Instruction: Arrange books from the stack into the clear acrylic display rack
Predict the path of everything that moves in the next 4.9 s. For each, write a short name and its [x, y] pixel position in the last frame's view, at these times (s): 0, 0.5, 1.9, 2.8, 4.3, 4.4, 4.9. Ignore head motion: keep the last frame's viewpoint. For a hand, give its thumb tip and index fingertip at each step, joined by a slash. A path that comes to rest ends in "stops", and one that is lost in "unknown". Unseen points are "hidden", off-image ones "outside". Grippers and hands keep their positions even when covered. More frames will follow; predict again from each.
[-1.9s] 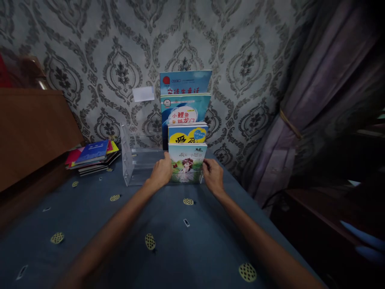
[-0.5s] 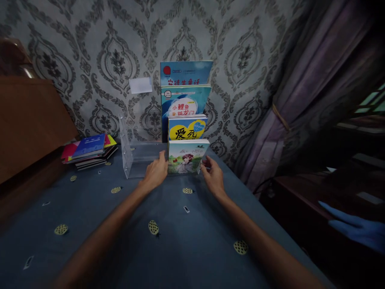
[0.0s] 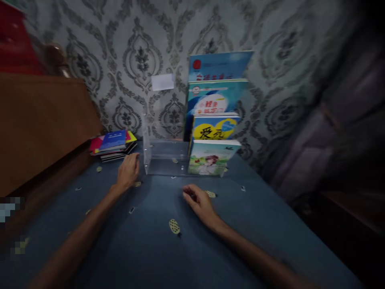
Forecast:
thin blue booklet: [114, 140] [113, 140] [127, 194] [153, 222] [158, 221] stops
left hand: [137, 161]/[140, 156] [116, 148]/[112, 140] [126, 215]/[135, 209] [148, 203]/[153, 194] [162, 200]/[167, 191] [164, 202]/[169, 192] [168, 222]/[179, 212]
right hand: [183, 194]/[181, 192] [168, 200]/[165, 203] [167, 201]/[164, 202] [160, 219]/[152, 209] [172, 203]/[165, 193] [172, 204]/[165, 193] [174, 200]/[169, 189]

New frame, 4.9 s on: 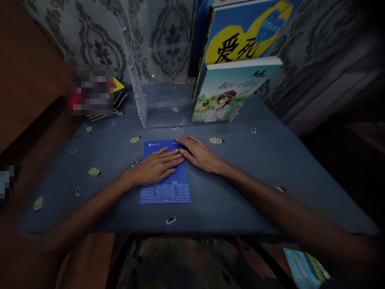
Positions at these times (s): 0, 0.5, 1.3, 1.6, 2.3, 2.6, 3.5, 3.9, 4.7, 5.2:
thin blue booklet: [165, 172] [165, 172] [165, 172] [165, 172] [165, 172] [165, 172] [165, 172] [162, 165] [178, 159] [176, 156]
left hand: [176, 171]/[185, 161] [175, 178]/[187, 169] [138, 197]/[152, 180] [133, 217]/[149, 200] [188, 232]/[201, 206] [162, 167]/[164, 149] [158, 142]/[151, 143] [152, 141]/[148, 140] [161, 185]/[171, 181] [161, 185]/[173, 182]
right hand: [180, 150]/[173, 141] [178, 153]/[172, 142] [176, 158]/[171, 144] [176, 157]/[170, 144] [177, 158]/[171, 144] [177, 157]/[172, 145] [160, 213]/[144, 201] [160, 212]/[145, 200] [195, 135]/[178, 127] [155, 172]/[144, 166]

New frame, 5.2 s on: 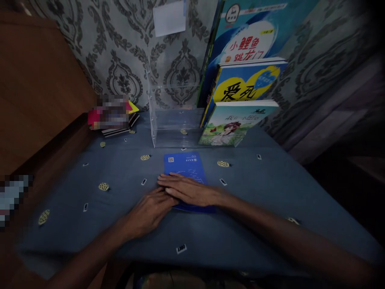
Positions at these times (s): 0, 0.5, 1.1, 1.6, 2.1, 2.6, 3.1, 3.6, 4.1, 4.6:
thin blue booklet: [186, 177] [189, 182] [189, 182] [189, 182] [190, 193] [190, 250] [216, 214] [239, 145] [236, 121] [229, 123]
left hand: [172, 206]/[183, 204] [170, 207]/[184, 201] [174, 188]/[177, 168] [204, 215]/[208, 185] [188, 220]/[188, 186] outside/[188, 234] [170, 245]/[183, 213] [209, 150]/[207, 152] [211, 124]/[212, 127] [208, 127]/[207, 125]
right hand: [166, 192]/[154, 185] [175, 167]/[174, 152] [192, 190]/[189, 162] [201, 171]/[194, 154] [195, 202]/[189, 177] [222, 287]/[200, 246] [248, 231]/[224, 216] [266, 151]/[253, 156] [261, 122]/[250, 124] [250, 132]/[251, 124]

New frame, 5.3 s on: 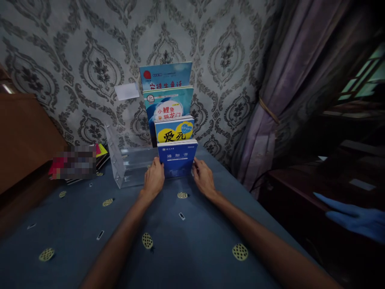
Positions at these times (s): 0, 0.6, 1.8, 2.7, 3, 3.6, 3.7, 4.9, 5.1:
glossy brown book: [79, 160] [79, 160] [79, 160] [77, 157] [80, 157] [78, 159] [76, 164] [93, 222] [100, 234]
left hand: [161, 164]/[160, 159] [158, 159]/[164, 141] [161, 160]/[157, 142] [91, 166]/[83, 156] [91, 166]/[83, 157] [85, 164]/[83, 162] [84, 168]/[82, 167] [93, 203]/[94, 194] [100, 211]/[102, 199]
right hand: [194, 166]/[190, 157] [194, 166]/[190, 157] [193, 167]/[192, 157] [188, 172]/[191, 173] [187, 172]/[190, 172] [186, 173]/[189, 172] [187, 173]/[189, 173] [176, 193]/[178, 194] [171, 199]/[171, 201]

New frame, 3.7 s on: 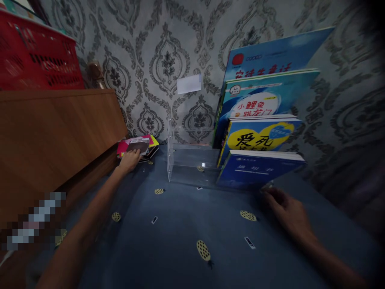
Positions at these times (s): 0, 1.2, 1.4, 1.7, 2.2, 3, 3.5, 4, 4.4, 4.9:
glossy brown book: [137, 150] [145, 206] [151, 220] [181, 235] [198, 246] stops
left hand: [142, 156]/[139, 154] [146, 189]/[147, 180] [153, 199]/[153, 188] [176, 209]/[175, 194] [178, 203]/[183, 194] [177, 202]/[184, 200] [187, 205]/[194, 203] [201, 208]/[210, 207] [205, 208]/[219, 205] [205, 209]/[218, 204]
right hand: [264, 193]/[262, 192] [246, 214]/[244, 215] [238, 218]/[235, 221] [225, 227]/[219, 227] [216, 233]/[208, 217] [216, 228]/[207, 214] [216, 228]/[208, 216] [216, 228]/[209, 216] [218, 227]/[210, 214] [227, 220]/[217, 204]

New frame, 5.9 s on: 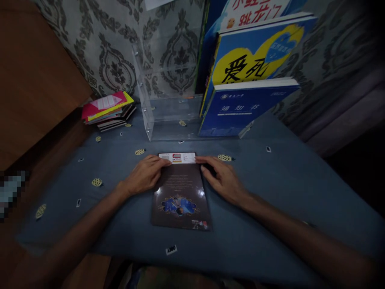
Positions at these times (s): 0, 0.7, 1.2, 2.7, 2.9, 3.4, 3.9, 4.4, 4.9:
glossy brown book: [179, 189] [179, 187] [179, 187] [179, 187] [179, 187] [179, 187] [179, 187] [179, 187] [178, 209]
left hand: [160, 168]/[171, 165] [149, 161]/[159, 154] [149, 162]/[157, 153] [148, 162]/[157, 154] [149, 162]/[157, 155] [153, 162]/[160, 154] [192, 201]/[200, 174] [197, 255]/[223, 231] outside/[226, 269]
right hand: [202, 166]/[193, 161] [162, 191]/[149, 181] [166, 176]/[158, 160] [165, 254]/[148, 233] [174, 260]/[154, 224] [188, 166]/[178, 151] [190, 159]/[181, 147] [188, 166]/[178, 153] [187, 191]/[176, 171]

